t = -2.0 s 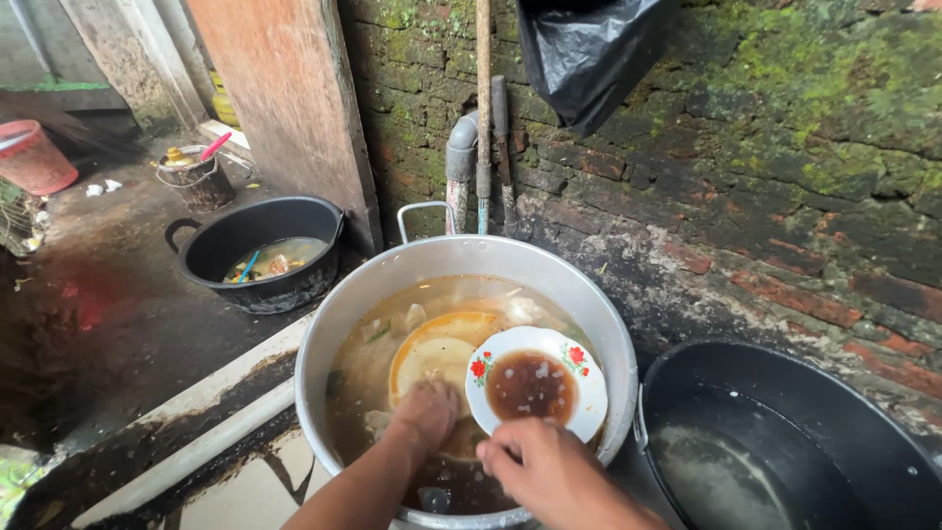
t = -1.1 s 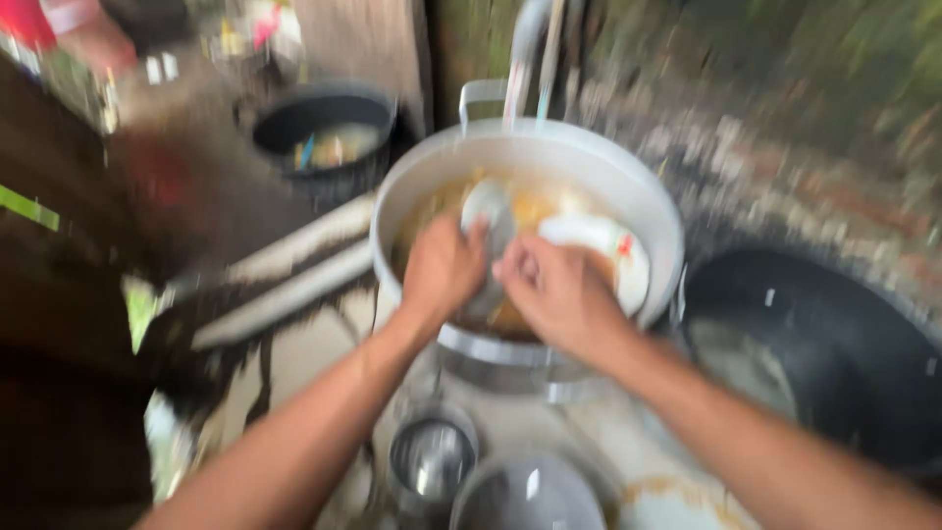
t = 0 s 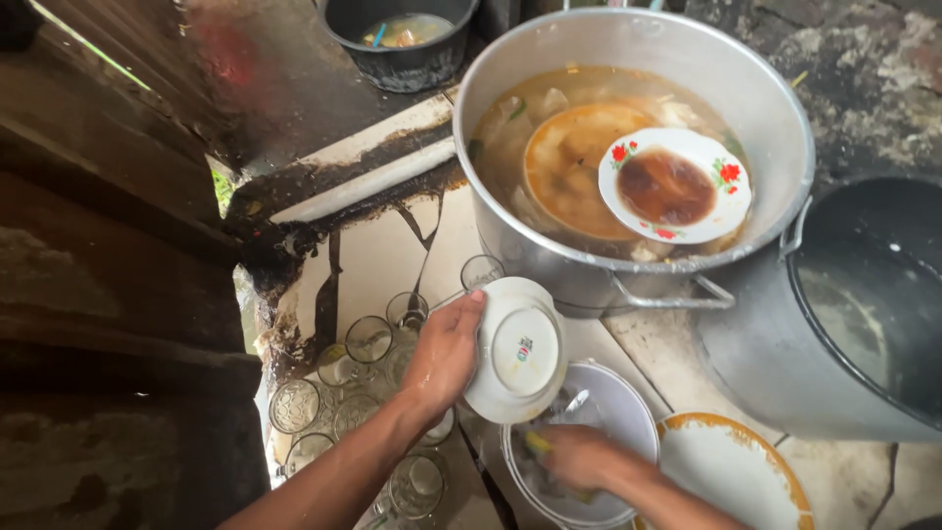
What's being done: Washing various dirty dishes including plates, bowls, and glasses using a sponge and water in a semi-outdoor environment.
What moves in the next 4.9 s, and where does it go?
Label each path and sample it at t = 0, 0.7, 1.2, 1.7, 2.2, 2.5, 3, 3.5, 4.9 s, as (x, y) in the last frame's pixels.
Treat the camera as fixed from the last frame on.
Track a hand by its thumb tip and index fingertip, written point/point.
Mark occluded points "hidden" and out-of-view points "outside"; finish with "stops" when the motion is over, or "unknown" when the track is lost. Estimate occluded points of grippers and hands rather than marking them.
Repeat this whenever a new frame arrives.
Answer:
small white saucer: (515, 350) (537, 365) (572, 268) (571, 296) (587, 284) (578, 342) (578, 313) (569, 303) (606, 374)
yellow and green sponge: (539, 443) (549, 288) (513, 277) (507, 298) (669, 221) (519, 390) (530, 368) (586, 274) (736, 351)
left hand: (477, 293)/(498, 319) (510, 304)/(549, 314) (474, 253)/(523, 257) (477, 268)/(519, 268) (482, 235)/(536, 234) (504, 284)/(570, 322) (481, 281)/(551, 311) (487, 246)/(540, 257) (587, 297)/(587, 299)
right hand: (544, 456)/(542, 437) (557, 319)/(560, 264) (528, 313)/(512, 257) (526, 328)/(506, 281) (601, 239)/(589, 212) (522, 423)/(504, 359) (540, 390)/(538, 308) (576, 323)/(562, 256) (672, 374)/(691, 312)

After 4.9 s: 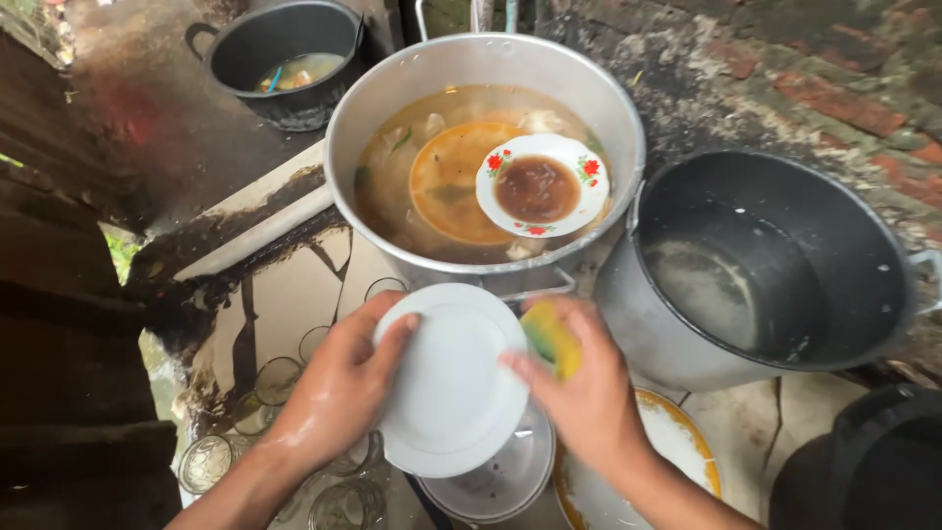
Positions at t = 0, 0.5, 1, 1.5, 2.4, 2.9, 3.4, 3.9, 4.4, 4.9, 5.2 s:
small white saucer: (449, 380) (527, 410) (572, 367) (541, 368) (541, 360) stops
yellow and green sponge: (551, 339) (613, 406) (618, 413) (585, 401) (477, 390) hidden hidden hidden hidden hidden (391, 500)
white plate with orange rim: (467, 183) (467, 183) (467, 183) (467, 183) (467, 183) (467, 183) (467, 183) (471, 180) (456, 155) (385, 137) (329, 219)
left hand: (411, 315)/(427, 314) (496, 343)/(498, 345) (508, 383)/(510, 354) (480, 404)/(480, 405) (454, 257)/(458, 263) (446, 229)/(446, 229) (473, 236)/(469, 229) (465, 231)/(462, 229) (435, 150)/(430, 147) (303, 66)/(317, 79) (163, 171)/(215, 173)
right hand: (501, 370)/(512, 311) (565, 371)/(567, 339) (608, 363)/(613, 355) (565, 362)/(566, 358) (487, 388)/(484, 389) (479, 265)/(475, 265) (495, 256)/(491, 241) (510, 229)/(502, 228) (480, 148)/(484, 149) (352, 120)/(371, 104) (364, 379)/(402, 390)

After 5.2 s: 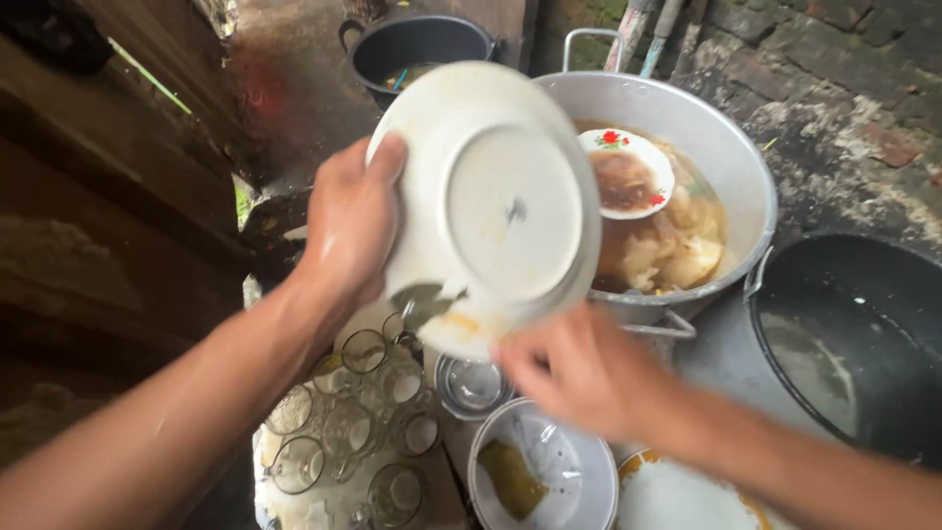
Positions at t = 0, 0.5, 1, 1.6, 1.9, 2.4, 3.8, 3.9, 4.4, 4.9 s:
yellow and green sponge: (512, 477) (515, 472) (508, 491) (507, 487) (513, 487) (536, 492) (519, 83) (585, 69) (573, 129) (480, 145)
white plate with orange rim: (486, 211) (414, 318) (423, 321) (417, 332) (419, 322) (410, 304) (528, 212) (526, 213) (500, 214) (532, 231)
left hand: (394, 139)/(420, 150) (320, 268)/(355, 271) (346, 274)/(373, 280) (361, 281)/(378, 287) (364, 274)/(385, 281) (346, 254)/(368, 257) (429, 169)/(454, 168) (428, 169)/(454, 173) (387, 154)/(424, 173) (427, 182)/(463, 190)
right hand: (505, 360)/(532, 379) (522, 489)/(515, 471) (518, 493)/(509, 482) (517, 495)/(504, 482) (527, 498)/(510, 458) (505, 489)/(524, 499) (524, 136)/(519, 91) (561, 103)/(558, 88) (560, 163)/(549, 131) (475, 203)/(461, 154)

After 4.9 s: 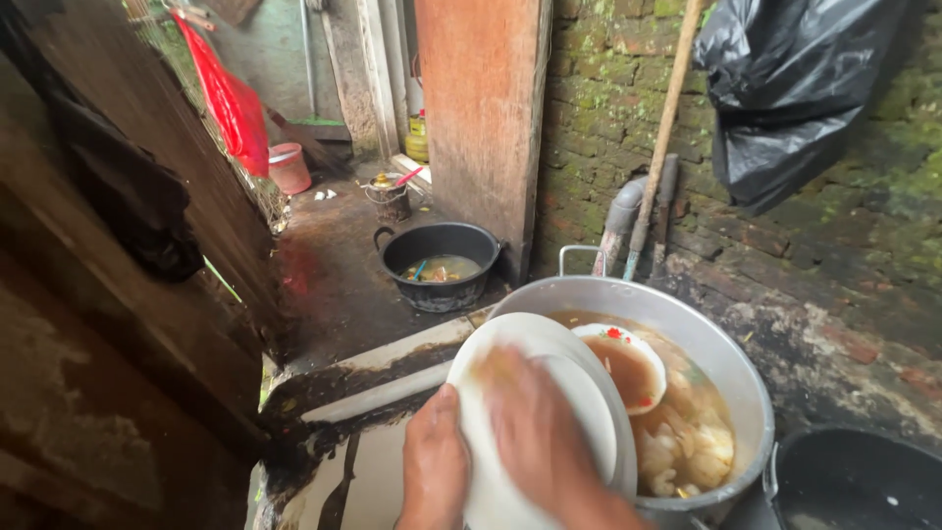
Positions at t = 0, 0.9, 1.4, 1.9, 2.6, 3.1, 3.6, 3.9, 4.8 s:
yellow and green sponge: (493, 371) (457, 387) (578, 333) (589, 411) (627, 326) (495, 418) (526, 453) (540, 469) outside
white plate with orange rim: (537, 427) (539, 424) (526, 426) (510, 415) (533, 423) (480, 402) (560, 461) (552, 454) (487, 506)
left hand: (446, 386)/(476, 391) (423, 385)/(462, 383) (420, 378)/(455, 385) (401, 383)/(435, 380) (405, 389)/(441, 394) (405, 358)/(479, 367) (456, 439)/(504, 430) (451, 424)/(494, 420) (419, 430)/(437, 436)
right hand: (487, 409)/(476, 368) (457, 400)/(452, 389) (568, 347)/(566, 333) (567, 436)/(554, 401) (599, 342)/(595, 340) (528, 457)/(500, 420) (517, 414)/(521, 414) (544, 497)/(524, 460) (531, 527)/outside

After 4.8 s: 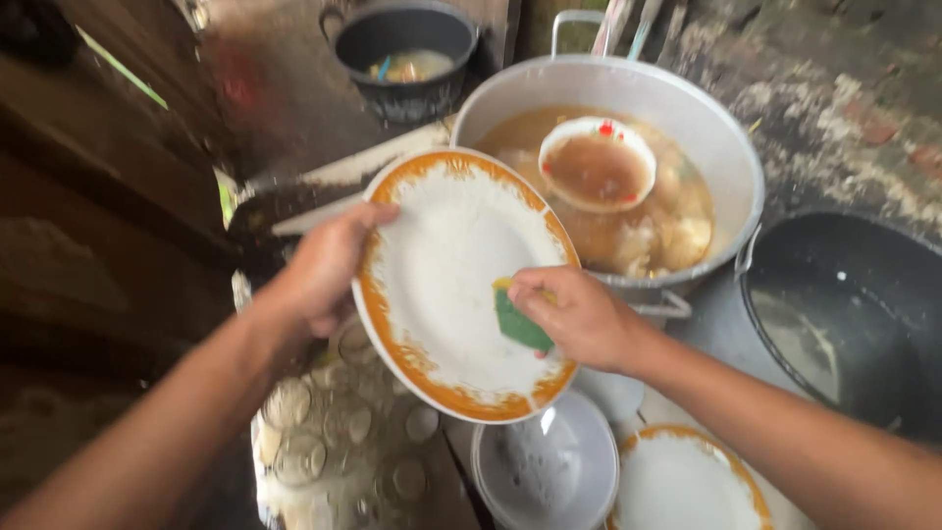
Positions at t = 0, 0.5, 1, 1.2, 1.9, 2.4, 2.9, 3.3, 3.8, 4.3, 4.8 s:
yellow and green sponge: (521, 315) (521, 470) (556, 506) (571, 461) (522, 188) (543, 211) (535, 275) (496, 271) (535, 452) (532, 498) (532, 498)
white plate with orange rim: (468, 284) (413, 346) (415, 328) (413, 311) (508, 233) (560, 238) (575, 239) (572, 219) (497, 203) (729, 295) outside
left hand: (388, 211)/(411, 221) (374, 271)/(388, 272) (362, 270)/(377, 276) (340, 249)/(369, 257) (386, 191)/(423, 203) (406, 198)/(462, 213) (428, 192)/(480, 210) (432, 163)/(486, 179) (399, 115)/(434, 143) (639, 143)/(645, 182) (677, 412)/(673, 388)
right hand: (513, 300)/(510, 320) (528, 490)/(509, 461) (527, 503)/(522, 488) (507, 455)/(507, 441) (523, 192)/(508, 128) (541, 235)/(518, 184) (548, 264)/(554, 254) (514, 297)/(485, 246) (544, 426)/(529, 413) (843, 287)/(762, 282) outside

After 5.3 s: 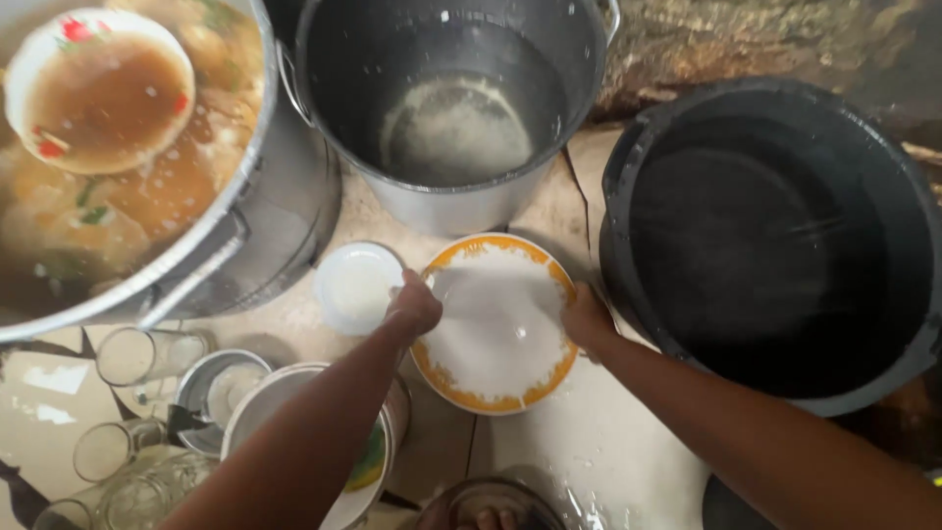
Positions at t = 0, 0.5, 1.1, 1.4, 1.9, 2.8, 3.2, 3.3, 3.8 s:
white plate with orange rim: (493, 322) (489, 321) (488, 323) (442, 330) stops
left hand: (429, 298)/(409, 279) (434, 313)/(415, 282) (435, 319)/(409, 281) (439, 317)/(433, 305) (140, 249)/(165, 237) (173, 221)/(142, 189) (137, 228)/(128, 207) (145, 223)/(138, 203) (187, 219)/(184, 216)
right hand: (563, 307)/(566, 290) (553, 313)/(567, 287) (550, 312)/(567, 289) (517, 322)/(537, 279) (299, 347)/(297, 302) (125, 197)/(176, 201) (126, 196)/(169, 194) (129, 197)/(171, 194) (157, 199)/(167, 156)

